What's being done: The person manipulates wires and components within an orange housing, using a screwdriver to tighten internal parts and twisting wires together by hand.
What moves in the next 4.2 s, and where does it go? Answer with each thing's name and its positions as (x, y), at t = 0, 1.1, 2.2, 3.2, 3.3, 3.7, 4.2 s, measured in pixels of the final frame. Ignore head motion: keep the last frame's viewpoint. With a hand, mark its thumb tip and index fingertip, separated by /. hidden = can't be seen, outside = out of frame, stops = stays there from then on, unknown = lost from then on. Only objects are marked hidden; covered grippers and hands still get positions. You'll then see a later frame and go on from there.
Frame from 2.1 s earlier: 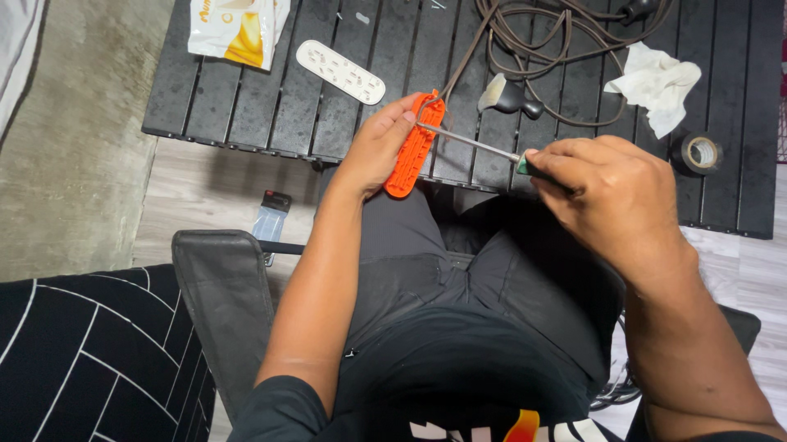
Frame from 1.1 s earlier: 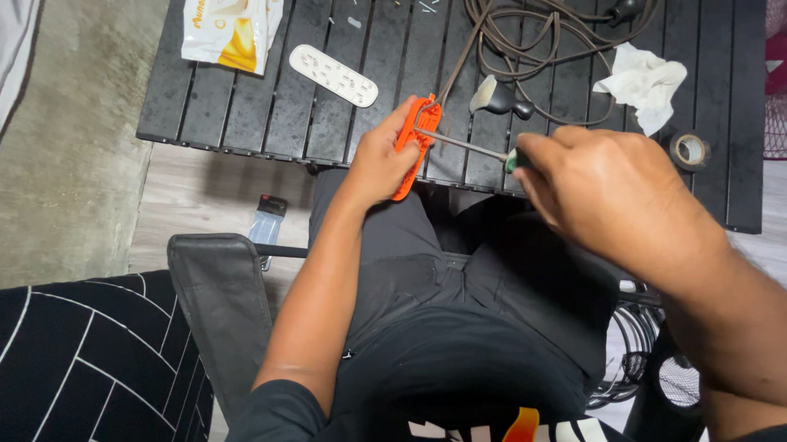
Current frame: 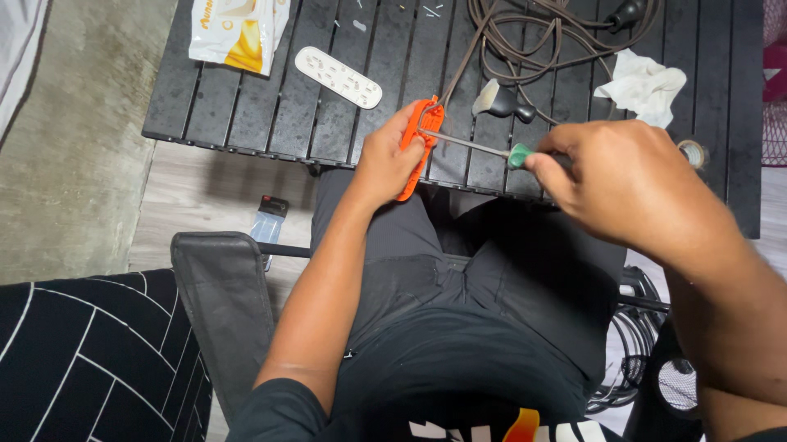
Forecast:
orange power strip housing: (419, 149) (419, 147) (417, 143) (419, 141) (419, 141) (413, 141) (403, 136)
green-handled screwdriver: (514, 155) (519, 135) (515, 144) (525, 143) (525, 143) (549, 99) (516, 151)
left hand: (421, 139)/(428, 101) (421, 136)/(427, 99) (417, 134)/(420, 93) (419, 135)/(424, 94) (419, 135)/(426, 96) (414, 126)/(415, 89) (398, 115)/(399, 86)
right hand: (531, 167)/(547, 148) (552, 133)/(591, 120) (550, 172)/(586, 146) (567, 149)/(599, 151) (565, 149)/(598, 148) (590, 134)/(615, 123) (532, 191)/(560, 185)

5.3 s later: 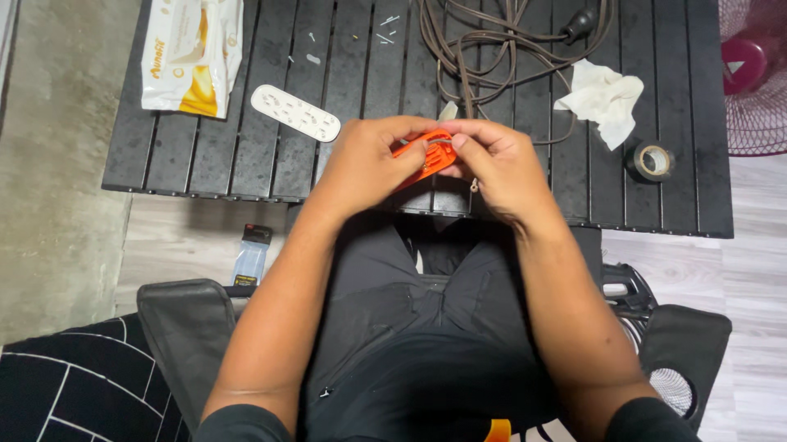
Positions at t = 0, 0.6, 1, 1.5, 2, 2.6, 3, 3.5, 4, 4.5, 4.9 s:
orange power strip housing: (421, 162) (402, 169) (390, 174) (394, 183) (388, 184) (384, 183) (390, 154) (368, 163) (361, 162) (346, 158) (350, 159)
green-handled screwdriver: hidden hidden (528, 184) (528, 184) (528, 184) (528, 184) (528, 184) (528, 184) (528, 184) (498, 158) (508, 158)
left hand: (422, 144)/(436, 123) (405, 148)/(422, 131) (409, 150)/(411, 135) (414, 167)/(412, 155) (410, 158)/(413, 153) (412, 150)/(406, 151) (405, 184)/(397, 131) (367, 187)/(363, 142) (365, 188)/(355, 144) (366, 175)/(366, 154) (375, 173)/(374, 155)
right hand: (457, 138)/(444, 127) (456, 136)/(440, 129) (436, 144)/(426, 140) (433, 154)/(428, 154) (428, 141)/(425, 142) (427, 140)/(426, 131) (434, 128)/(434, 119) (409, 151)/(411, 143) (439, 157)/(443, 140) (502, 168)/(498, 145) (429, 184)/(409, 170)

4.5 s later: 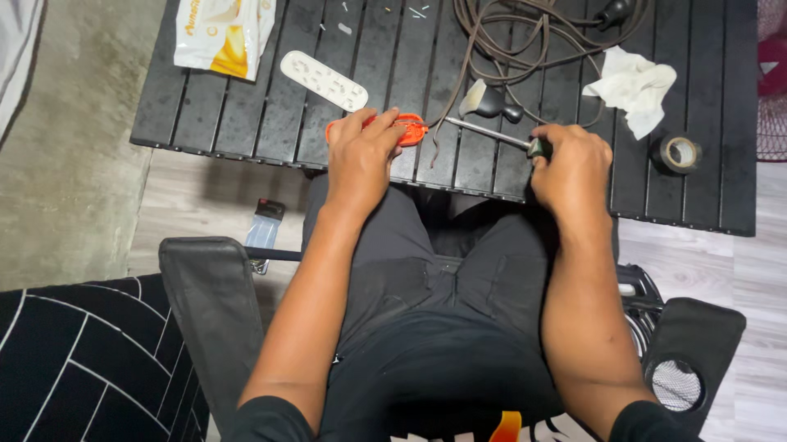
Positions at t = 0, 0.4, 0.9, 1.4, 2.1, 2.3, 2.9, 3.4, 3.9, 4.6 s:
orange power strip housing: (381, 129) (386, 129) (377, 131) (344, 132) stops
brown power cord with plug: (531, 44) (531, 44) (535, 38) (536, 19) (552, 8) (553, 9) (548, 21) (547, 22) (547, 24) outside
left hand: (398, 149)/(400, 127) (407, 148)/(410, 129) (402, 140)/(406, 125) (419, 108)/(411, 103) (421, 112)/(420, 103) (418, 112)/(416, 107) (413, 113)/(400, 89) (412, 112)/(403, 82) (411, 111)/(394, 83) (395, 2)/outside
right hand: (533, 157)/(532, 133) (460, 165)/(441, 148) (433, 128)/(435, 121) (420, 115)/(427, 108) (424, 115)/(425, 107) (422, 116)/(423, 110) (422, 112)/(424, 104) (422, 112)/(425, 106) (419, 117)/(419, 108) (432, 108)/(436, 100)

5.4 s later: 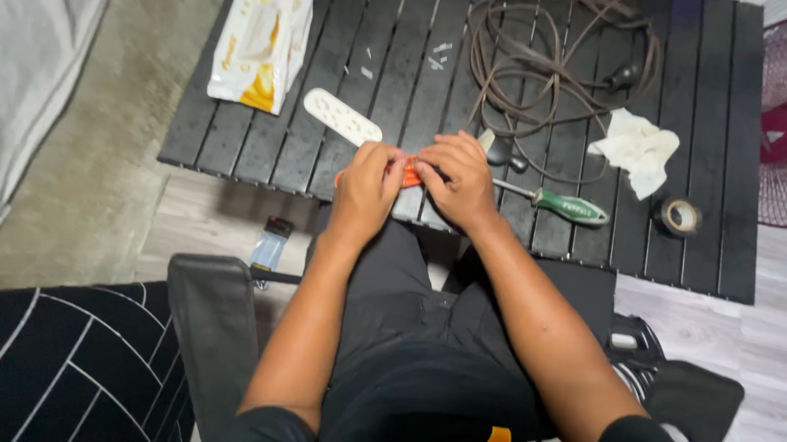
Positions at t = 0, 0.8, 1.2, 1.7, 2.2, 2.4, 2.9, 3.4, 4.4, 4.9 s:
orange power strip housing: (406, 173) (345, 181) stops
brown power cord with plug: (550, 76) (535, 87) (532, 88) (535, 87) (535, 89) (535, 90) (536, 91) stops
left hand: (401, 163)/(395, 159) (409, 172)/(407, 162) (414, 173)/(413, 165) (409, 168)/(402, 158) (410, 168)/(403, 158) (411, 169)/(404, 160) (408, 169)/(398, 150) (409, 169)/(399, 150) (406, 171)/(393, 149) (408, 172)/(393, 142)

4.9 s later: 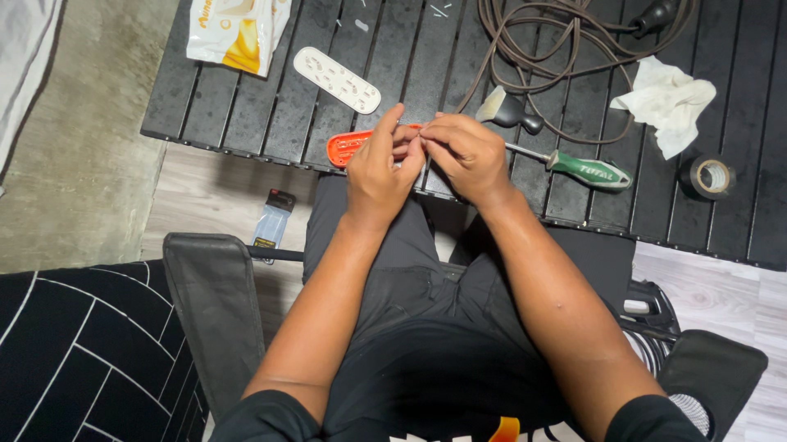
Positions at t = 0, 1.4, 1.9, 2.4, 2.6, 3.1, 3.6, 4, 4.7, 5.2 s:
left hand: (416, 140)/(400, 106) (411, 142)/(401, 113) (418, 139)/(409, 112) (414, 139)/(410, 125) (423, 147)/(419, 132) (426, 144)/(423, 135) (425, 134)/(426, 139) (426, 137)/(425, 143) (431, 142)/(430, 124) (425, 143)/(426, 125)

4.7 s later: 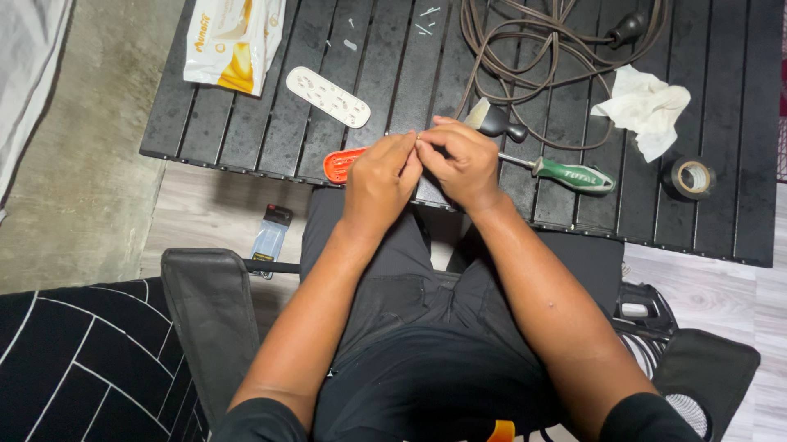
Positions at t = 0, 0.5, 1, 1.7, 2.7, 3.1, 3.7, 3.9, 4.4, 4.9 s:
orange power strip housing: (344, 163) (344, 163) (344, 163) (375, 163) (367, 156) (365, 155) (360, 159) (359, 159) (360, 161) (367, 166)
left hand: (416, 150)/(414, 133) (410, 152)/(410, 134) (406, 150)/(403, 149) (388, 183)/(373, 152) (390, 173)/(376, 158) (388, 173)/(382, 159) (389, 176)/(380, 160) (389, 175)/(379, 164) (381, 173)/(376, 167) (391, 167)/(385, 149)
right hand: (421, 140)/(426, 135) (418, 142)/(420, 133) (410, 150)/(413, 145) (409, 159)/(406, 151) (401, 163)/(397, 156) (402, 161)/(399, 153) (402, 160)/(395, 153) (400, 160)/(395, 151) (400, 160)/(396, 155) (403, 152)/(406, 145)

